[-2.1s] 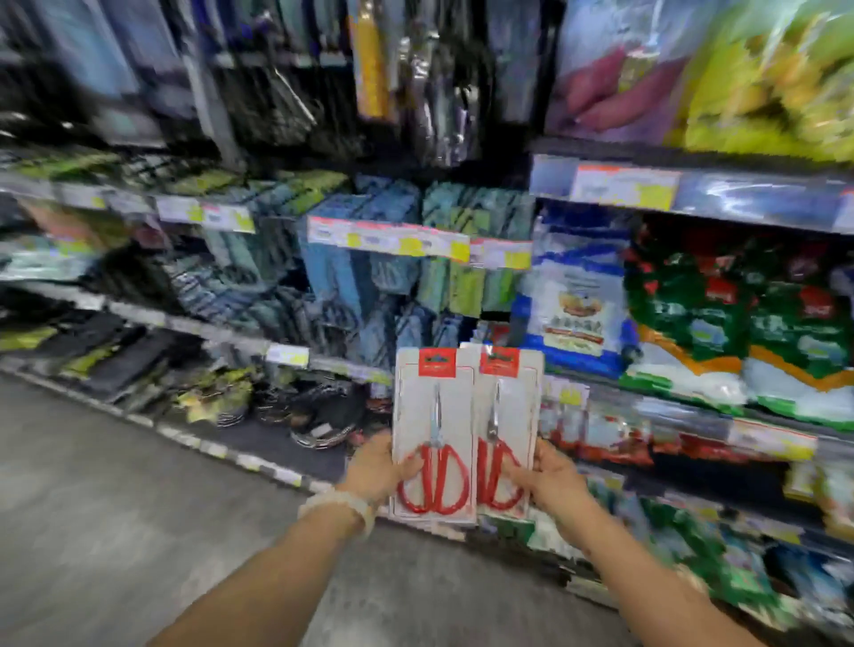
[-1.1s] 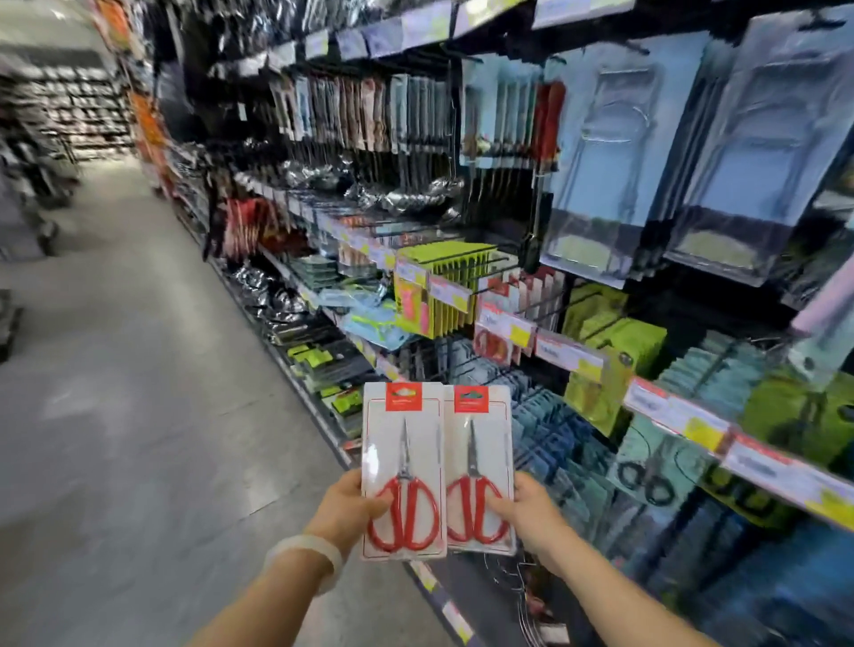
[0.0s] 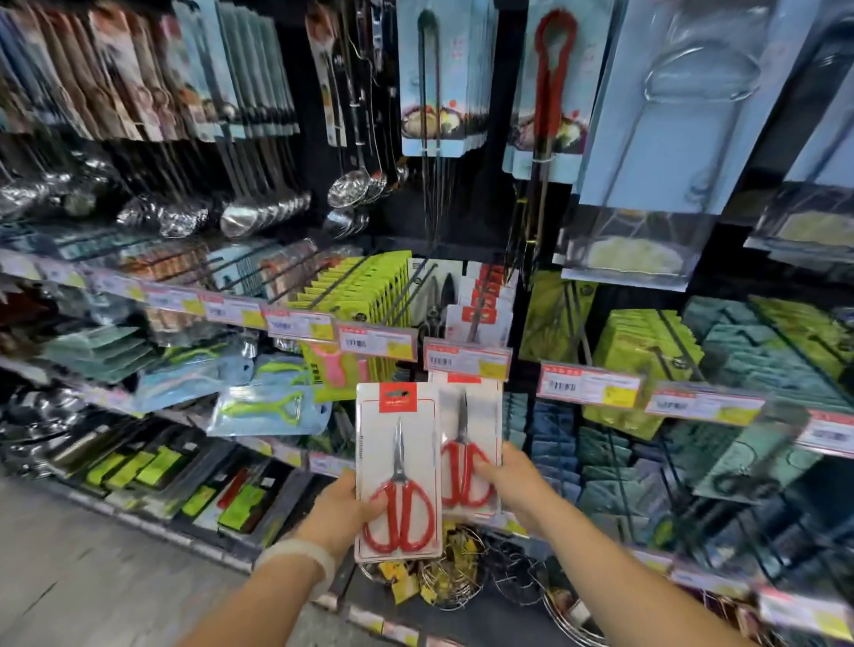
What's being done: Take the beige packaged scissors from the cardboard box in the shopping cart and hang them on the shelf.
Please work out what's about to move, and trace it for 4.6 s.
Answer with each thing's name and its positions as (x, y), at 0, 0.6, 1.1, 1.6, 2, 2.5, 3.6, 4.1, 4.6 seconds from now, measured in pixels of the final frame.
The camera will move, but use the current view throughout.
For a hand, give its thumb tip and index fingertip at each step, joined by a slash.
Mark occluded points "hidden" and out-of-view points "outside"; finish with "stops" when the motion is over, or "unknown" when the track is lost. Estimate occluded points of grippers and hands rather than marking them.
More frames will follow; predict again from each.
red scissors on white card: (398, 472) (388, 480) (379, 477) (378, 474) (384, 475) (412, 470) (461, 417) (463, 418) (462, 407)
red scissors on white card: (467, 440) (462, 420) (468, 422) (462, 410) (466, 414) (478, 328) stops
left hand: (391, 502)/(390, 479) (382, 512)/(384, 482) (377, 507)/(379, 482) (376, 503)/(379, 477) (380, 505)/(382, 481) (404, 500)/(407, 479) (446, 442)/(446, 425) (445, 444)/(450, 424) (446, 435)/(453, 417)
right hand: (470, 456)/(467, 449) (475, 443)/(471, 431) (481, 439)/(480, 431) (471, 433)/(472, 426) (472, 436)/(473, 432) (472, 429)/(466, 448) (483, 430)/(483, 413) (485, 433)/(483, 419) (480, 423)/(476, 407)

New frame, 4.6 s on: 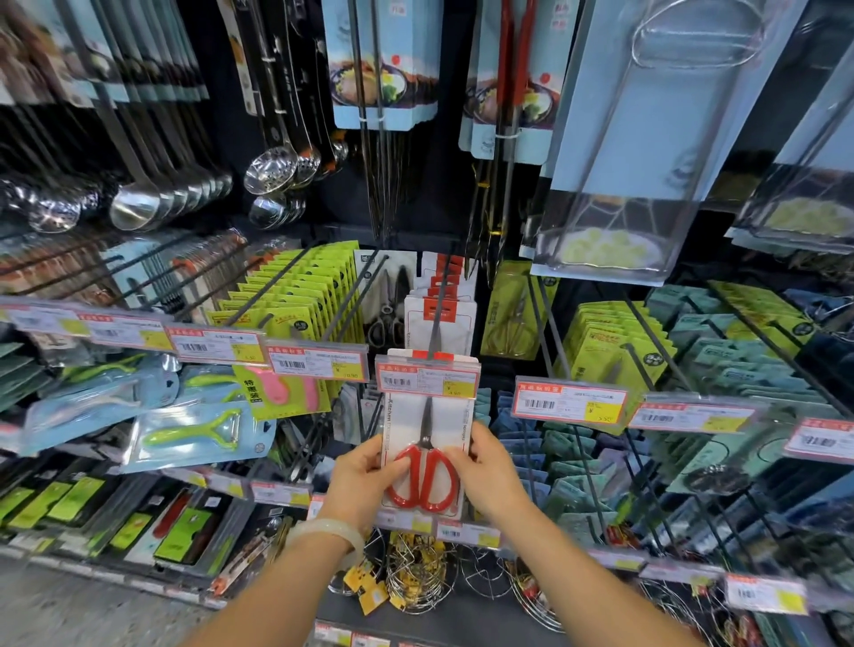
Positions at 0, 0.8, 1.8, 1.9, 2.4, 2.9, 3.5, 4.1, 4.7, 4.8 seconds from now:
red scissors on white card: (426, 438) (432, 431) (424, 355) stops
left hand: (409, 459)/(415, 437) (411, 451)/(417, 437) outside outside outside outside outside outside outside outside
right hand: (446, 442)/(441, 423) (453, 435)/(450, 427) outside outside outside unknown

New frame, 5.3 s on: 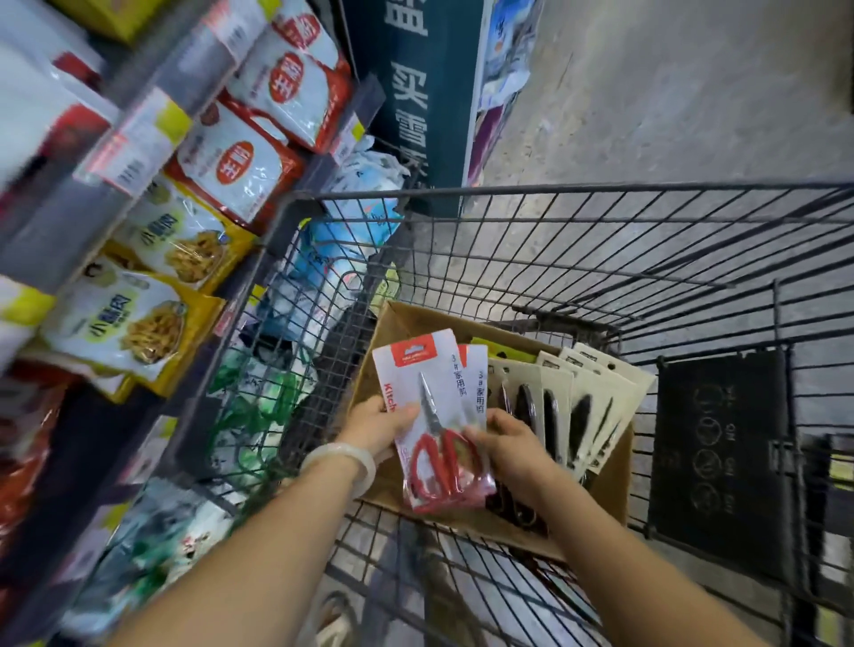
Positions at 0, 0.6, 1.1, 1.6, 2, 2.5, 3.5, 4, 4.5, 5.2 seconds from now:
red scissors in Kitchen pack: (430, 420) (364, 390) outside hidden hidden hidden hidden hidden hidden hidden
red scissors in Kitchen pack: (474, 414) (395, 418) hidden hidden hidden hidden hidden hidden hidden hidden
left hand: (422, 415)/(418, 406) (338, 399)/(346, 397) outside unknown
right hand: (463, 432)/(462, 430) (413, 402)/(408, 394) outside unknown

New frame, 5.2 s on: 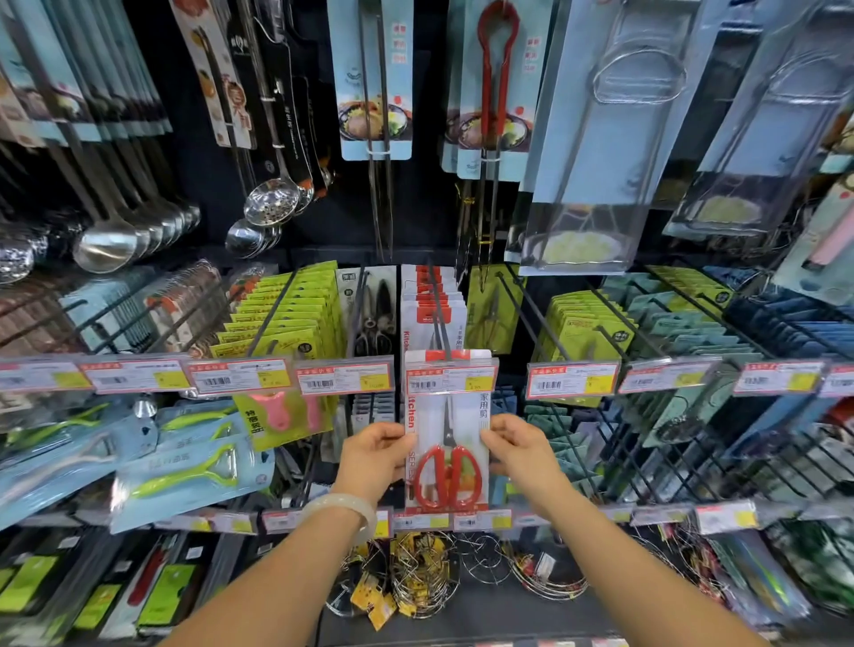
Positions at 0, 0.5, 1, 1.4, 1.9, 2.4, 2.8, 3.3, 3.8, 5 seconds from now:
red scissors in Kitchen pack: (448, 434) (436, 438) (439, 433) (446, 436) (444, 431) (428, 355) stops
left hand: (412, 437)/(410, 433) (404, 437)/(403, 436) (406, 426)/(403, 428) (409, 429)/(408, 436) (410, 425)/(409, 429) (528, 514)/(512, 466) (767, 584)/(752, 524) outside outside outside
right hand: (481, 435)/(477, 439) (466, 435)/(465, 440) (471, 425)/(472, 436) (474, 426)/(470, 435) (471, 419)/(473, 431) (526, 495)/(540, 471) (792, 591)/(812, 559) outside outside outside

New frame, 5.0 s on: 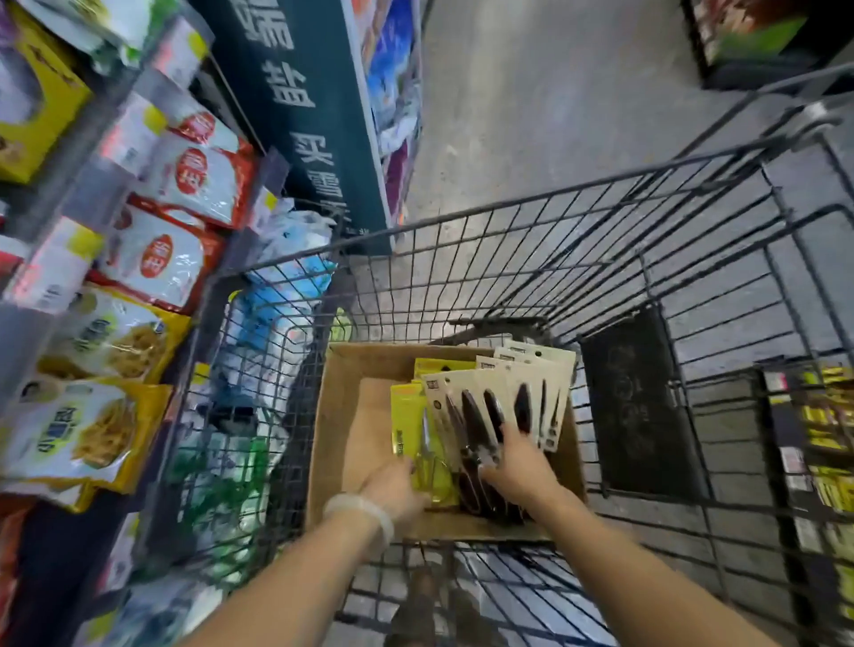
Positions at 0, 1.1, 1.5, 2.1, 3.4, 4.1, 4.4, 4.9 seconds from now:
black scissors on beige card: (463, 434) (402, 431) (390, 418) (147, 632) hidden hidden hidden hidden
black scissors on beige card: (496, 430) (481, 440) (471, 420) (259, 519) hidden hidden hidden hidden
left hand: (432, 494)/(416, 463) (391, 447)/(385, 430) (370, 440)/(365, 421) outside unknown
right hand: (478, 469)/(492, 437) (504, 458)/(510, 451) (504, 418)/(495, 413) (328, 451)/(310, 466) unknown

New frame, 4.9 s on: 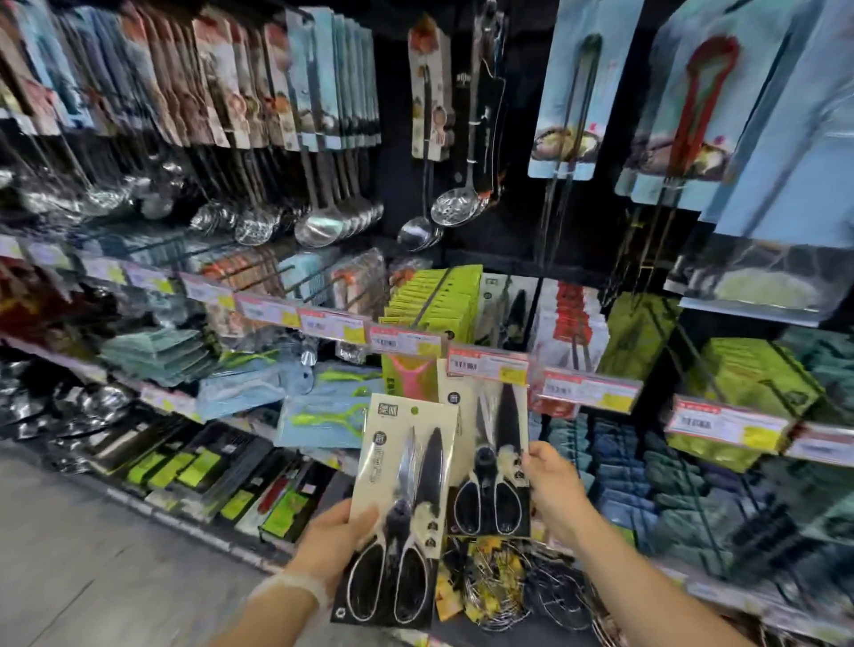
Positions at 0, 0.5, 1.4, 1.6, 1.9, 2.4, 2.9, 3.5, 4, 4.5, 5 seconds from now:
black scissors on beige card: (398, 512) (401, 495) (396, 494) (405, 487) (410, 479) (429, 479) (480, 437) (479, 431) (498, 343) hidden hidden
black scissors on beige card: (486, 451) (486, 436) (481, 433) (483, 438) (486, 433) (497, 320) (497, 320) (497, 320) hidden hidden hidden
left hand: (375, 514)/(382, 511) (379, 495)/(386, 490) (377, 497)/(386, 493) (383, 490)/(392, 485) (389, 481)/(396, 476) (407, 485)/(415, 477) (445, 427)/(450, 428) (446, 426)/(446, 429) (547, 516)/(525, 473) outside unknown
right hand: (523, 459)/(511, 460) (521, 451)/(510, 451) (516, 451)/(506, 450) (513, 457)/(504, 460) (511, 447)/(502, 442) (455, 475)/(455, 478) (503, 438)/(501, 441) (497, 430)/(497, 433) (580, 532)/(597, 512) outside unknown

